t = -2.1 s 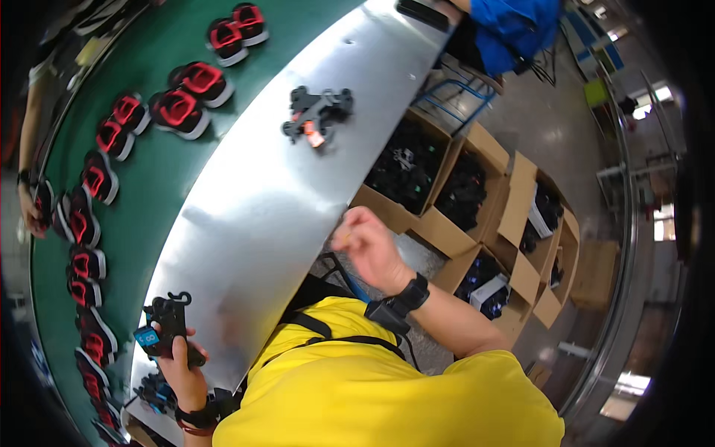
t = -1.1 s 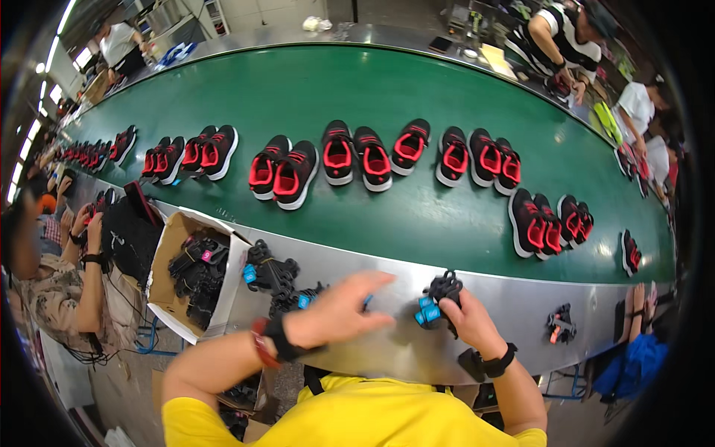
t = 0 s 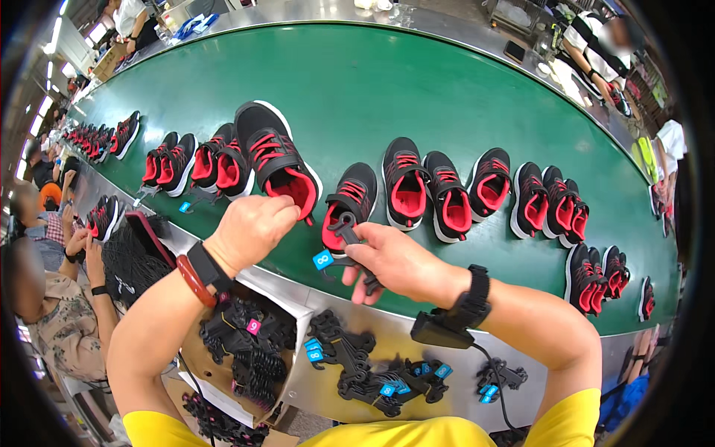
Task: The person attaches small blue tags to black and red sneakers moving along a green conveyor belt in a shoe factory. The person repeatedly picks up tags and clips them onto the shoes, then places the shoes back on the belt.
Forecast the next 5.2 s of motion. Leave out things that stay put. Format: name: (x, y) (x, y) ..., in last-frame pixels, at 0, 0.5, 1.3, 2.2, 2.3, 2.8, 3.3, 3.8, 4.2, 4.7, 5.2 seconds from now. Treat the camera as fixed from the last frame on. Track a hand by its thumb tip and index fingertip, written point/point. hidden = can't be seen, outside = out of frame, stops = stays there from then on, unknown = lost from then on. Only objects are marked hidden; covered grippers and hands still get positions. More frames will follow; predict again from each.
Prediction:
black and red sneaker: (277, 156) (263, 160) (251, 209) (224, 212) (224, 213) (243, 197) (211, 189) stops
black and red sneaker: (351, 203) (351, 203) (325, 199) (323, 181) (323, 181) (296, 189) (253, 176) stops
black and red sneaker: (403, 182) (403, 182) (403, 182) (403, 182) (403, 182) (403, 182) (403, 182) (321, 170) (308, 169) (305, 165) (295, 179)
black and red sneaker: (447, 197) (447, 197) (447, 197) (447, 197) (447, 197) (447, 197) (447, 197) (447, 197) (447, 197) (447, 197) (351, 168)
black hanger with blue tag: (349, 248) (312, 231) (262, 230) (240, 248) (239, 248) (257, 249) hidden hidden hidden hidden (201, 229)
black hanger with blue tag: hidden hidden hidden hidden hidden hidden hidden (487, 333) (352, 239) (322, 248) (313, 219)
left hand: (289, 221)/(292, 213) (282, 228)/(290, 212) (250, 226)/(265, 214) (249, 247)/(243, 247) (249, 248)/(242, 248) (223, 249)/(252, 224) (294, 201)/(317, 178) (320, 220)/(319, 219) (316, 221)/(313, 218) (307, 213)/(307, 206) (287, 227)/(306, 214)
right hand: (347, 247)/(344, 257) (326, 240)/(320, 245) (341, 254)/(316, 227) (294, 244)/(308, 219) (293, 243)/(306, 218) (307, 231)/(292, 209) (499, 390)/(502, 360) (493, 342)/(497, 330) (356, 234)/(359, 240) (330, 247)/(332, 250) (365, 214)/(365, 201)

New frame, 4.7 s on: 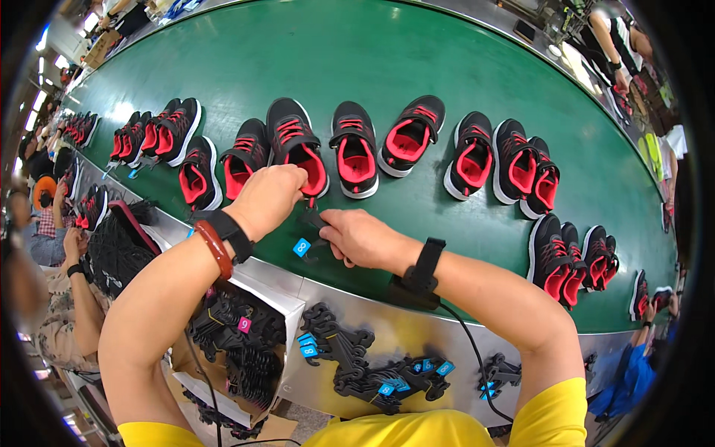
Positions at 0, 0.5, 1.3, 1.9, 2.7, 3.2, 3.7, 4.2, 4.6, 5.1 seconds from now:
black and red sneaker: (296, 145) (285, 160) (272, 163) (271, 153) (229, 148) stops
black and red sneaker: (354, 149) (347, 148) (346, 136) (313, 156) (265, 146) stops
black and red sneaker: (411, 135) (411, 135) (411, 135) (411, 135) (359, 112) (376, 100) (439, 176) (447, 194) (433, 193) (428, 194)
black and red sneaker: (469, 155) (469, 155) (469, 155) (469, 155) (440, 142) (448, 112) (513, 196) (544, 233) stops
black and red sneaker: (547, 255) (547, 255) (547, 255) (547, 255) (547, 255) (545, 202) (559, 219) (546, 213) stops
black and red sneaker: (571, 263) (571, 263) (571, 263) (571, 263) (551, 250) (564, 212) (580, 226) (570, 233) stops
black hanger with blue tag: (313, 232) (301, 202) (294, 202) (286, 215) (263, 211) (244, 208) stops
left hand: (298, 195)/(297, 187) (276, 211)/(296, 196) (270, 217)/(288, 203) (247, 220)/(285, 201) (372, 182)/(386, 142) (409, 146)/(405, 132) (473, 238)/(470, 224) (431, 234)/(448, 211) (427, 239)/(429, 234) (411, 249)/(411, 246)
right hand: (321, 231)/(323, 234) (359, 196)/(359, 182) (333, 192)/(340, 182) (331, 201)/(320, 183) (509, 318)/(524, 287) (528, 240)/(542, 233) (554, 264)/(569, 257) (506, 398)/(513, 366) (502, 387)/(508, 370) (518, 380)/(519, 370)

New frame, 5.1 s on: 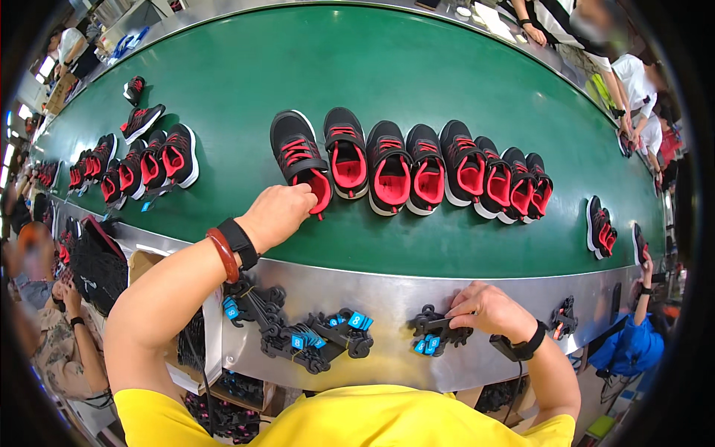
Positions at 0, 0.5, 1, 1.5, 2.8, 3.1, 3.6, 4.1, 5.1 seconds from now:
black and red sneaker: (299, 160) (273, 157) (251, 151) (233, 160) (205, 162) (195, 156) stops
black and red sneaker: (345, 153) (345, 153) (345, 153) (294, 143) (232, 154) (233, 142) stops
black and red sneaker: (388, 168) (388, 168) (388, 168) (388, 168) (388, 168) (388, 168) (307, 158) (300, 157) (279, 153)
bunch of black hangers with blue tags: (438, 331) (442, 333) (442, 333) (442, 333) (442, 333) (442, 333) (436, 325) (487, 326) (487, 326)
black hanger with blue tag: (445, 322) (322, 204) (270, 210) (258, 195) (234, 214) (221, 210) (198, 203) stops
black hanger with blue tag: hidden hidden hidden hidden hidden hidden hidden (431, 308) (308, 222)
left hand: (305, 212)/(304, 210) (296, 208)/(294, 197) (298, 189)/(303, 177) (262, 210)/(286, 192) (238, 218)/(265, 191) (290, 190)/(307, 171) (309, 196)/(314, 194) (310, 202)/(310, 201) (283, 199)/(281, 198)
right hand: (453, 326)/(453, 316) (350, 215)/(342, 199) (329, 208)/(318, 200) (337, 180)/(336, 178) (316, 194)/(291, 168) (434, 299)/(435, 292) (454, 335)/(452, 318) (449, 302)/(453, 300) (317, 234)/(320, 212)

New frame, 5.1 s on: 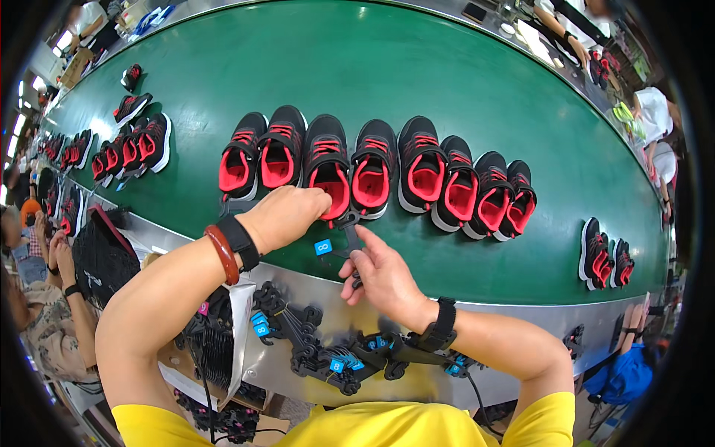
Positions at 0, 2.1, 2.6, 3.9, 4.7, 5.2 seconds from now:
black and red sneaker: (326, 168) (320, 177) (314, 176) (321, 178) stops
black and red sneaker: (372, 169) (374, 156) (376, 150) (379, 197) stops
black and red sneaker: (421, 163) (421, 163) (421, 163) (458, 199) (496, 225) (485, 229)
black and red sneaker: (455, 183) (455, 183) (455, 183) (513, 231) (562, 268) (562, 268)
black and red sneaker: (488, 196) (488, 196) (488, 196) (533, 226) (557, 236) (557, 236)
black and red sneaker: (516, 200) (516, 200) (516, 200) (558, 212) (571, 231) (571, 231)
bunch of black hangers with blue tags: (460, 362) (460, 362) (460, 362) (460, 362) (511, 356) (505, 354)
black hanger with blue tag: (344, 240) (340, 227) (340, 221) (331, 261) stops
left hand: (317, 212)/(315, 210) (295, 230)/(322, 215) (303, 229)/(324, 217) (476, 253)/(475, 239) (486, 255)/(488, 251) (461, 265)/(467, 257)
right hand: (354, 254)/(355, 228) (367, 219)/(374, 200) (363, 215)/(370, 203) (528, 256)/(536, 243) (516, 366)/(521, 340) (507, 364)/(511, 340)

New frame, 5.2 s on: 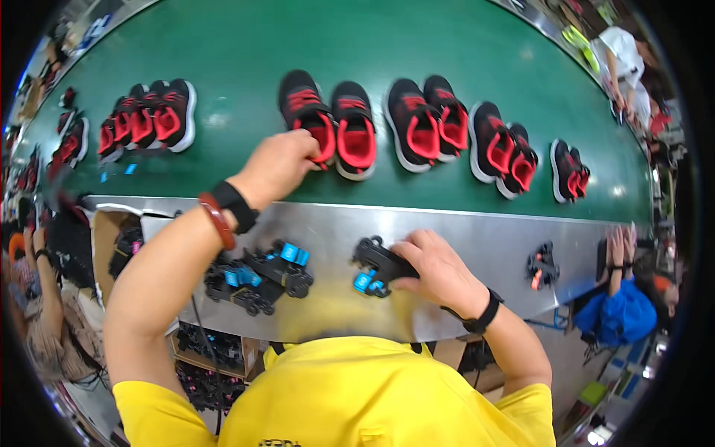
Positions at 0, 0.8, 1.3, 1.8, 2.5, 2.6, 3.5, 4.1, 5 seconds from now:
black and red sneaker: (306, 116) (287, 123) (293, 122) (294, 120) (289, 122) (291, 114) (224, 105) stops
black and red sneaker: (354, 130) (354, 130) (354, 130) (348, 118) (354, 97) (356, 95) (271, 102) stops
black and red sneaker: (412, 124) (412, 124) (412, 124) (412, 124) (412, 124) (412, 124) (389, 116) (353, 106) (355, 101)
bunch of black hangers with blue tags: (380, 266) (437, 273) stops
black hanger with blue tag: hidden (351, 192) (318, 210) (315, 167) (308, 164) (306, 157) hidden hidden (241, 157)
black hanger with blue tag: hidden hidden hidden hidden hidden hidden (386, 251) (405, 196) (366, 199)
left hand: (311, 165)/(314, 156) (299, 178)/(301, 172) (297, 168)/(300, 160) (292, 176)/(313, 155) (280, 175)/(298, 161) (280, 170)/(301, 152) (352, 153)/(361, 145) (349, 167)/(354, 163) (354, 160)/(356, 153)
right hand: (402, 285)/(397, 252) (371, 205)/(359, 179) (338, 213)/(320, 190) (363, 167)/(352, 146) (336, 164)/(342, 144) (339, 154)/(342, 135) (402, 273)/(411, 256) (418, 207)/(407, 181) (387, 210)/(370, 185)

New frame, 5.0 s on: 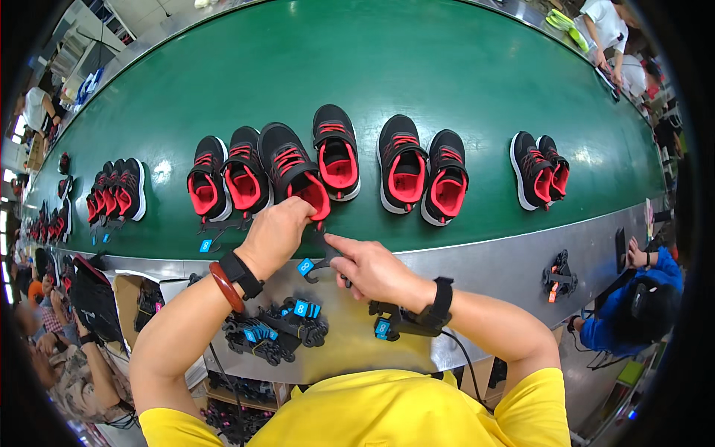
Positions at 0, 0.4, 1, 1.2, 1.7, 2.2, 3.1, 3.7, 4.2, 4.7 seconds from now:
black and red sneaker: (293, 171) (297, 173) (287, 179) (284, 179) (279, 181) (270, 178) (250, 170) stops
black and red sneaker: (336, 152) (336, 152) (337, 151) (333, 151) (340, 143) (327, 132) (290, 159) stops
black and red sneaker: (401, 163) (401, 163) (401, 163) (401, 163) (401, 163) (401, 163) (351, 169) (347, 178) (342, 178) (337, 178)
bunch of black hangers with blue tags: (391, 320) (391, 320) (391, 320) (391, 320) (391, 320) (391, 320) (410, 316) (441, 307) stops
black hanger with blue tag: (320, 255) (326, 241) (313, 220) (311, 220) (311, 218) (302, 208) (264, 220) stops
black hanger with blue tag: hidden hidden hidden hidden hidden hidden hidden (388, 257) (374, 248) (372, 250)
left hand: (307, 220)/(309, 213) (306, 240)/(323, 211) (285, 237)/(303, 213) (285, 236)/(302, 213) (287, 237)/(299, 220) (281, 221)/(291, 209) (340, 206)/(344, 199) (346, 234)/(350, 230) unknown
right hand: (337, 262)/(326, 240) (347, 211)/(339, 197) (344, 212)/(347, 195) (338, 215)/(341, 199) (342, 211)/(346, 195) (321, 190)/(329, 185) (424, 324)/(427, 305) (410, 264)/(395, 247) (393, 265)/(381, 238) (394, 237)/(378, 230)

